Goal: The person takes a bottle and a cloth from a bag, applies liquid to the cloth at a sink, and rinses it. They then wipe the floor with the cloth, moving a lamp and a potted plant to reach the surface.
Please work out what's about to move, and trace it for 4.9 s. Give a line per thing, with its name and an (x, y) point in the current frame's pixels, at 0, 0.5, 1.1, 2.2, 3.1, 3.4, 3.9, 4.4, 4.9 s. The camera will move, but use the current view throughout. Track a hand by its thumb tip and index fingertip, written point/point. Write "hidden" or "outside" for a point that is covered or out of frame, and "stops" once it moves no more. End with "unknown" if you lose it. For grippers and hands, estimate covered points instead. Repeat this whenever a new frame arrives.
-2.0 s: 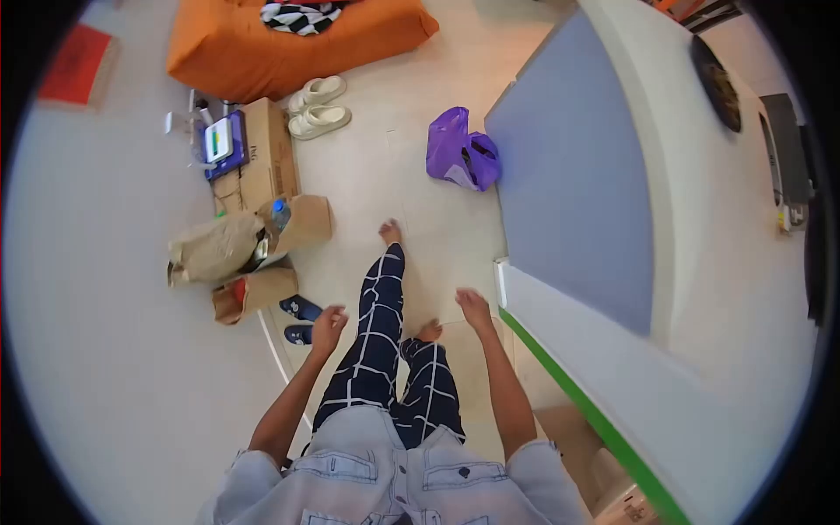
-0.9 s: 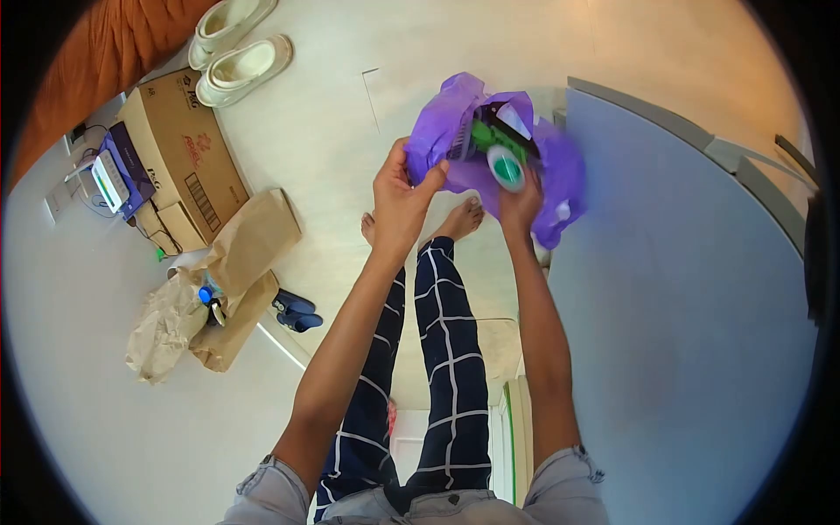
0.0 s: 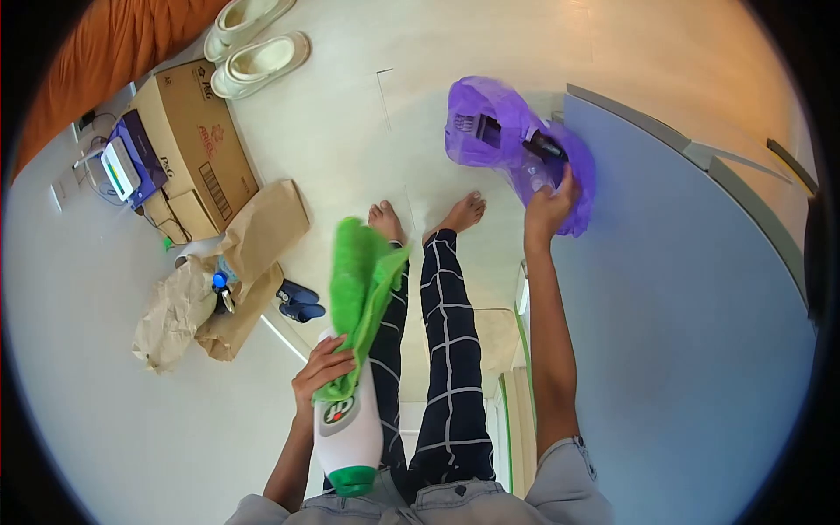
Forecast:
purple plastic bag: (518, 147) (515, 141) (518, 151) (517, 145) (516, 156) (529, 162) (529, 162) hidden hidden
white cleaner bottle with green cap: (348, 420) (319, 417) (320, 422) hidden (303, 445) outside hidden hidden hidden
green cloth: (360, 295) (342, 303) (334, 307) hidden (329, 330) (285, 521) hidden hidden hidden
left hand: (356, 377)/(355, 362) (333, 376)/(326, 363) (331, 381)/(324, 369) unknown
right hand: (542, 182)/(558, 169) (543, 152)/(549, 150) (544, 203)/(546, 174) (535, 190)/(545, 184) (497, 171)/(495, 161) (457, 407)/(458, 366) unknown

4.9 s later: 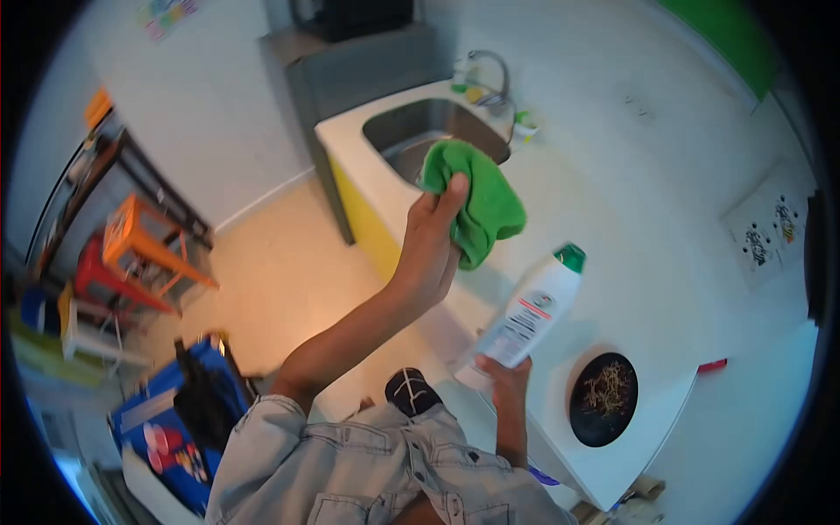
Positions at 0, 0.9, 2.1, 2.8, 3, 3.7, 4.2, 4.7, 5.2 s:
white cleaner bottle with green cap: (528, 315) (444, 156) (438, 174) (446, 170) (462, 158) (569, 157) stops
green cloth: (478, 199) (410, 119) (432, 174) (431, 185) (431, 185) (431, 185) (433, 174) (444, 162) (445, 165)
left hand: (447, 179)/(460, 174) (424, 118)/(440, 114) (443, 152)/(443, 152) (454, 127)/(459, 132) (471, 116)/(477, 123) (486, 94)/(492, 109) (441, 166)/(441, 169) (441, 153)/(441, 157) (441, 150)/(447, 159)
right hand: (474, 363)/(489, 338) (434, 172)/(453, 171) (430, 171)/(434, 179) (439, 170)/(450, 171) (449, 161)/(463, 159) (540, 158)/(558, 160) (434, 168)/(443, 179) (468, 169)/(475, 174) (473, 164)/(476, 168)

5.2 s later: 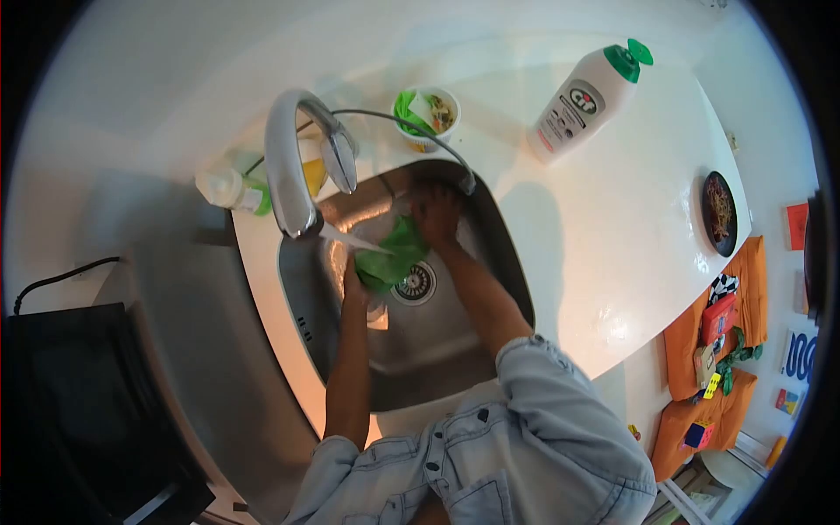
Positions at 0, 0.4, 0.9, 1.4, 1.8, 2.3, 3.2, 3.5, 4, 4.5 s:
green cloth: (392, 256) (388, 270) (396, 266) (387, 265) (372, 267) (393, 266) (405, 256) (372, 270) (401, 257) (363, 242)
left hand: (355, 249)/(369, 242) (356, 253)/(373, 247) (369, 248)/(380, 244) (360, 245)/(378, 238) (388, 241)/(390, 239) (369, 235)/(363, 231) (356, 218)/(358, 206) (345, 240)/(332, 227) (385, 220)/(388, 218) (348, 224)/(356, 213)
right hand: (404, 210)/(410, 208) (385, 229)/(397, 219) (389, 230)/(395, 223) (384, 235)/(386, 221) (362, 261)/(370, 247) (341, 242)/(355, 240) (345, 224)/(354, 211) (320, 241)/(332, 233) (383, 201)/(399, 187) (385, 212)/(384, 224)

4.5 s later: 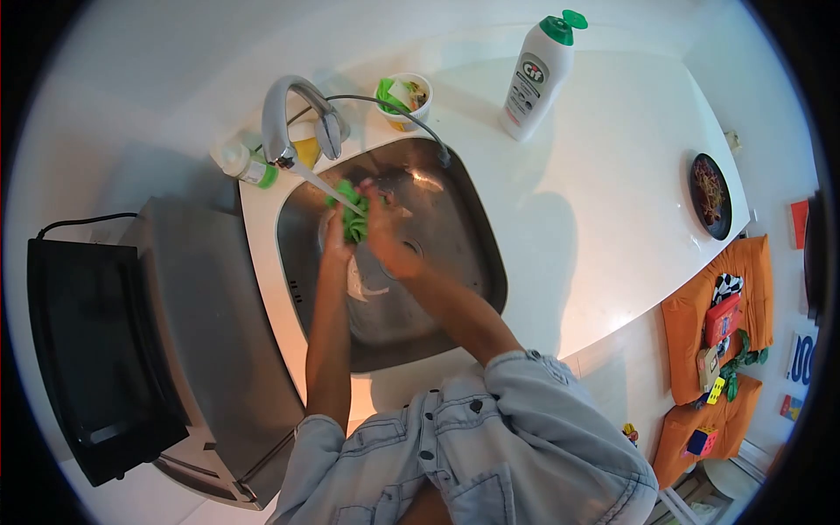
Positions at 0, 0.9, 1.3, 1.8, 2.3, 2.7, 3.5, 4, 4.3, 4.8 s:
green cloth: (350, 210) (369, 240) (401, 211) (357, 230) (403, 204) (365, 215) (373, 239) (345, 220) (344, 237) (343, 262)
left hand: (337, 194)/(346, 186) (347, 214)/(352, 220) (367, 201)/(369, 211) (336, 216)/(307, 193) (397, 210)/(412, 178) (347, 229)/(349, 226) (386, 249)/(372, 208) (333, 218)/(339, 216) (393, 215)/(391, 221) (418, 282)/(406, 280)
right hand: (370, 183)/(372, 197) (354, 215)/(351, 189) (388, 189)/(389, 177) (323, 205)/(321, 199) (412, 189)/(403, 203) (362, 188)/(353, 187) (375, 196)/(365, 204) (316, 212)/(326, 229) (343, 307)/(357, 285) (361, 321)/(369, 313)

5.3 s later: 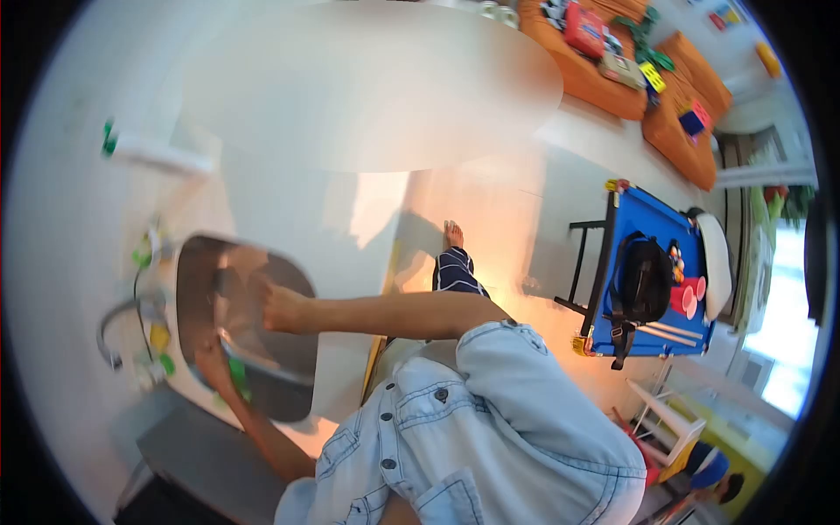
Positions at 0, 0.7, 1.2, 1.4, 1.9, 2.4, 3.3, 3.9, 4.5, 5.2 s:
green cloth: (238, 374) (624, 70) (721, 133) (737, 133) (764, 191) (770, 214) (720, 147) (713, 144) (719, 158) (717, 153)
left hand: (213, 330)/(218, 345) (624, 65)/(622, 62) (723, 124)/(721, 123) (738, 124)/(736, 123) (761, 187)/(762, 189) (770, 206)/(773, 209) (711, 152)/(707, 139) (709, 154)/(708, 143) (715, 148)/(715, 138) (713, 149)/(715, 140)
right hand: (269, 357)/(258, 353) (624, 77)/(625, 70) (716, 132)/(720, 139) (737, 141)/(741, 143) (768, 190)/(766, 194) (768, 223)/(768, 223) (720, 147)/(718, 145) (712, 146)/(712, 143) (722, 160)/(719, 157) (716, 151)/(716, 149)

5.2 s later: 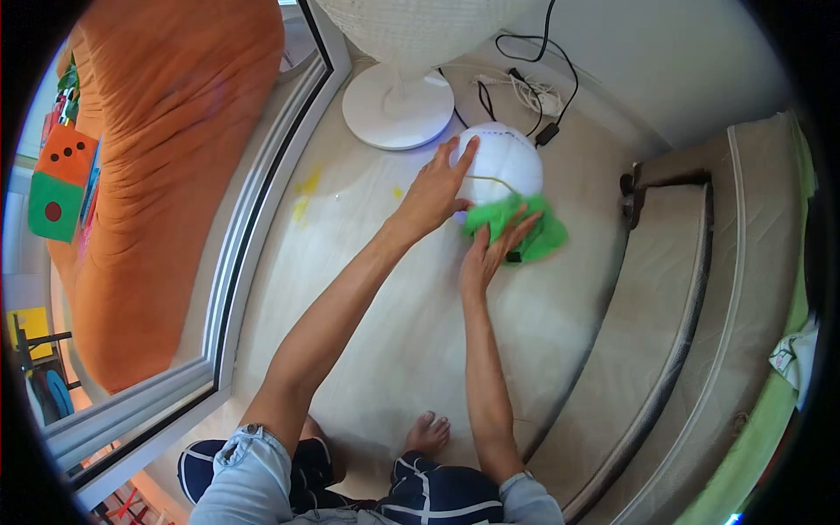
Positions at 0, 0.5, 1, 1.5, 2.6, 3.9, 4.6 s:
green cloth: (516, 228) (456, 247) (532, 350) (430, 258) (318, 236) (314, 172) (386, 207)
left hand: (464, 204)/(478, 140) (420, 208)/(427, 163) (498, 335)/(497, 305) (448, 240)/(455, 196) (215, 290)/(211, 271) (200, 431)/(186, 431) (219, 419)/(212, 414)
right hand: (490, 220)/(517, 200) (431, 263)/(442, 237) (542, 346)/(552, 329) (411, 235)/(447, 215) (288, 229)/(301, 201) (301, 157)/(313, 128) (366, 227)/(367, 191)

